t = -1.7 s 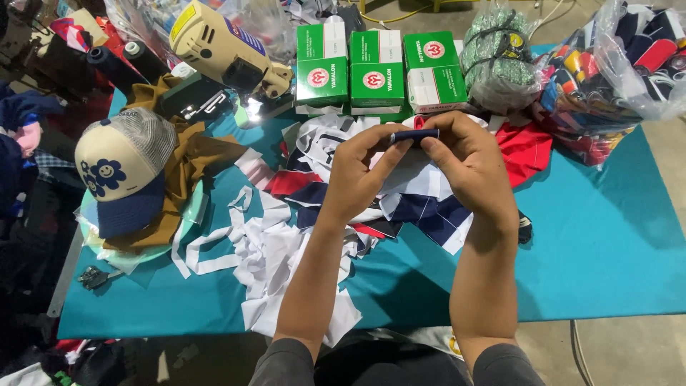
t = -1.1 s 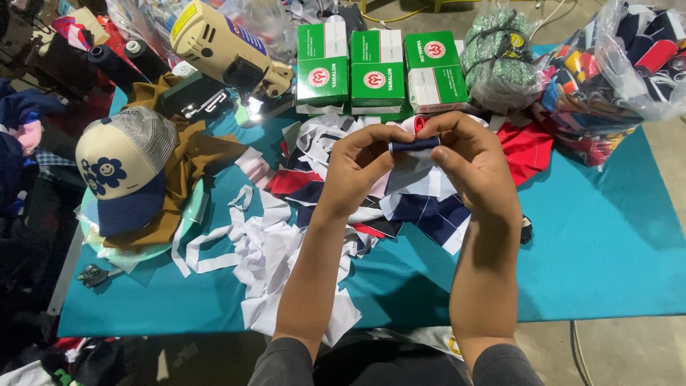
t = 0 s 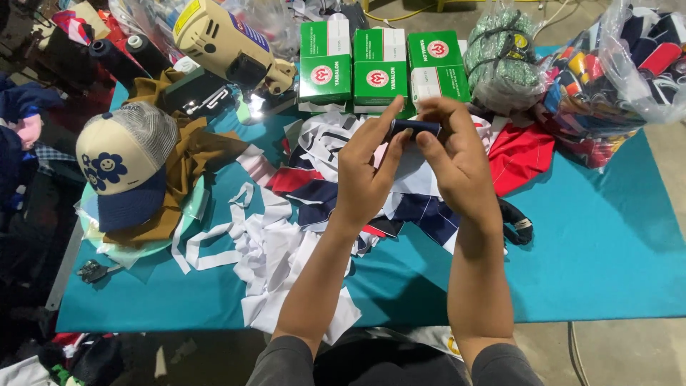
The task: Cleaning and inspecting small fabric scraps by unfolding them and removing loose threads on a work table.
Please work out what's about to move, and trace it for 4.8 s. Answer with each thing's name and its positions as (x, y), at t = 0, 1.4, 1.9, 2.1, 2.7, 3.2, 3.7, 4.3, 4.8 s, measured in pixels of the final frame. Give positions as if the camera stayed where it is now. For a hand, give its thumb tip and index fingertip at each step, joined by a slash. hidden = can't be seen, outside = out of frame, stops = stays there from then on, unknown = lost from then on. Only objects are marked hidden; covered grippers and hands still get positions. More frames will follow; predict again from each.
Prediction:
navy and pale blue rolled fabric strip: (416, 130) (427, 128) (420, 132) (415, 131) (424, 123) (424, 131) (422, 130) (423, 135) (424, 148)
left hand: (400, 137)/(398, 101) (406, 136)/(408, 105) (402, 135)/(402, 115) (399, 132)/(403, 117) (408, 137)/(402, 110) (412, 139)/(410, 118) (410, 139)/(408, 118) (402, 144)/(406, 126) (406, 157)/(419, 158)
right hand: (428, 133)/(426, 100) (430, 129)/(421, 130) (421, 136)/(416, 130) (415, 137)/(412, 128) (425, 123)/(414, 119) (423, 133)/(418, 129) (425, 132)/(422, 126) (428, 142)/(424, 125) (440, 149)/(432, 136)

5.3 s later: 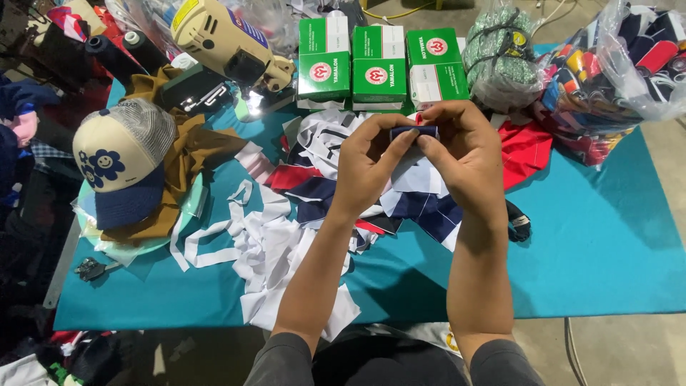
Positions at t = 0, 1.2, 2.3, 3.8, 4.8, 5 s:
navy and pale blue rolled fabric strip: (414, 135) (424, 151) (408, 131) (406, 142) (361, 130) (363, 129)
left hand: (409, 137)/(413, 122) (403, 159)/(419, 145) (403, 137)/(405, 121) (410, 144)/(411, 128) (284, 103)/(283, 97) (281, 105)/(280, 97)
right hand: (421, 135)/(426, 113) (455, 141)/(435, 131) (413, 136)/(409, 123) (412, 149)/(406, 135) (441, 163)/(447, 163) (452, 164)/(459, 161)

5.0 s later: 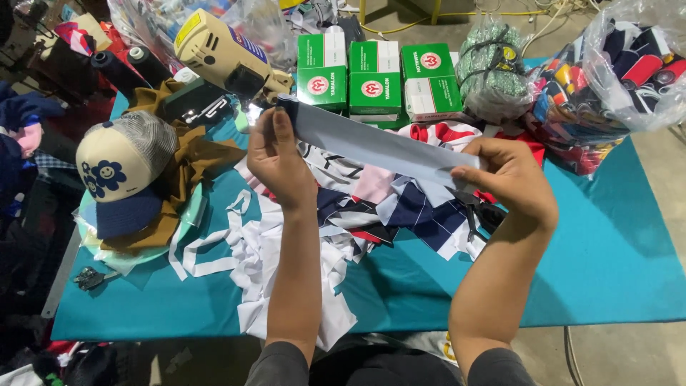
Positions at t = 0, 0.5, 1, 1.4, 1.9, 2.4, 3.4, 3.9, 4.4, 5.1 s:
navy and pale blue rolled fabric strip: (359, 140) (352, 146) (393, 163) (407, 154) (405, 168) (404, 153) (400, 143) (406, 151) (405, 146) (488, 130)
left hand: (280, 118)/(279, 110) (316, 115)/(315, 112) (399, 163)/(403, 154) (397, 161)/(403, 147) (386, 167)/(398, 158) (410, 155)/(411, 140) (398, 150)/(399, 133) (399, 169)/(404, 133) (399, 156)/(403, 139) (441, 173)/(445, 176)
right hand: (446, 174)/(453, 171) (471, 128)/(472, 117) (402, 171)/(403, 147) (420, 157)/(421, 141) (427, 169)/(421, 157) (419, 154)/(425, 135) (410, 152)/(408, 127) (417, 149)/(418, 134) (421, 162)/(434, 84) (544, 107)/(548, 102)

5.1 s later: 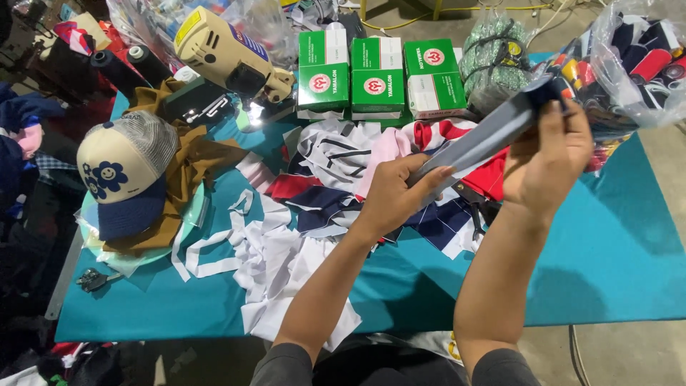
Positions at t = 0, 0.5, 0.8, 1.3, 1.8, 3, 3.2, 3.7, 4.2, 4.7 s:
navy and pale blue rolled fabric strip: (495, 129) (524, 113) (403, 142) (347, 134) (328, 128) (401, 150) (413, 149) (418, 158) (408, 154) (403, 154)
left hand: (448, 173)/(451, 176) (394, 148)/(394, 133) (394, 149)/(394, 132) (298, 120)/(307, 114) (258, 123)/(264, 117) (390, 154)/(392, 141) (394, 158)/(397, 138) (392, 168)/(404, 151) (402, 164)/(405, 141) (395, 151)/(399, 143)
right hand: (553, 105)/(557, 99) (551, 107)/(555, 103) (404, 147)/(405, 133) (380, 162)/(385, 161) (415, 155)/(422, 153) (408, 159)/(409, 138) (421, 149)/(420, 130) (447, 155)/(429, 143) (415, 160)/(420, 129) (409, 156)/(409, 141)

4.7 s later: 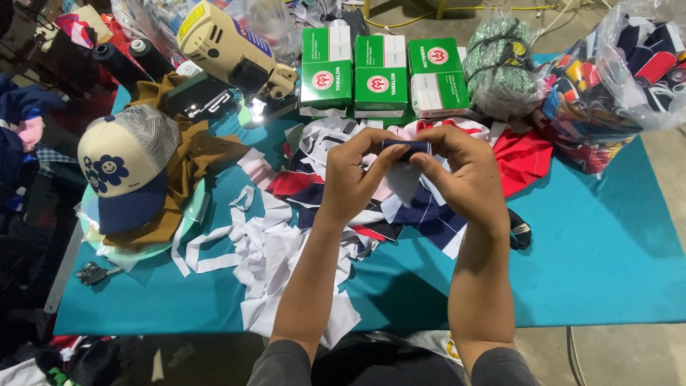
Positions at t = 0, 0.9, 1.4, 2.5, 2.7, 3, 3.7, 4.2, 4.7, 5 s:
left hand: (399, 149)/(403, 141) (403, 150)/(407, 136) (405, 165)/(410, 144) (417, 172)/(417, 145) (405, 162)/(404, 136) (400, 152)/(403, 146) (404, 156)/(405, 141) (402, 158)/(408, 132) (400, 151)/(404, 136) (399, 150)/(404, 131)
right hand: (413, 154)/(412, 139) (415, 151)/(413, 140) (424, 147)/(418, 140) (419, 150)/(422, 137) (414, 158)/(421, 123) (412, 153)/(412, 141) (416, 153)/(415, 134) stops

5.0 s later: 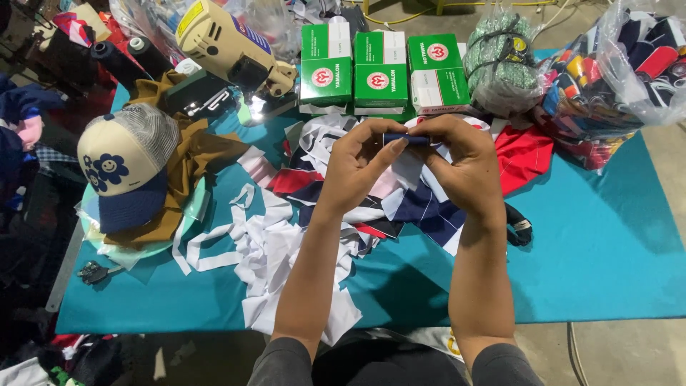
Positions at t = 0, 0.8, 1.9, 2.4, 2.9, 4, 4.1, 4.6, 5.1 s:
navy and pale blue rolled fabric strip: (406, 140) (413, 137) (405, 142) (384, 137) (387, 144) (407, 144) (407, 143) (407, 142) (414, 153)
left hand: (398, 146)/(403, 127) (410, 155)/(408, 132) (407, 155)/(399, 131) (363, 118)/(365, 117) (358, 112)/(359, 114) (401, 146)/(405, 139) (402, 146)/(405, 137) (398, 152)/(401, 133) (408, 168)/(410, 129)
right hand: (412, 146)/(412, 130) (423, 138)/(426, 122) (412, 146)/(408, 127) (386, 162)/(386, 159) (438, 181)/(436, 180) (413, 152)/(411, 132) (412, 150)/(410, 134) (412, 147)/(408, 126) (419, 152)/(428, 130)

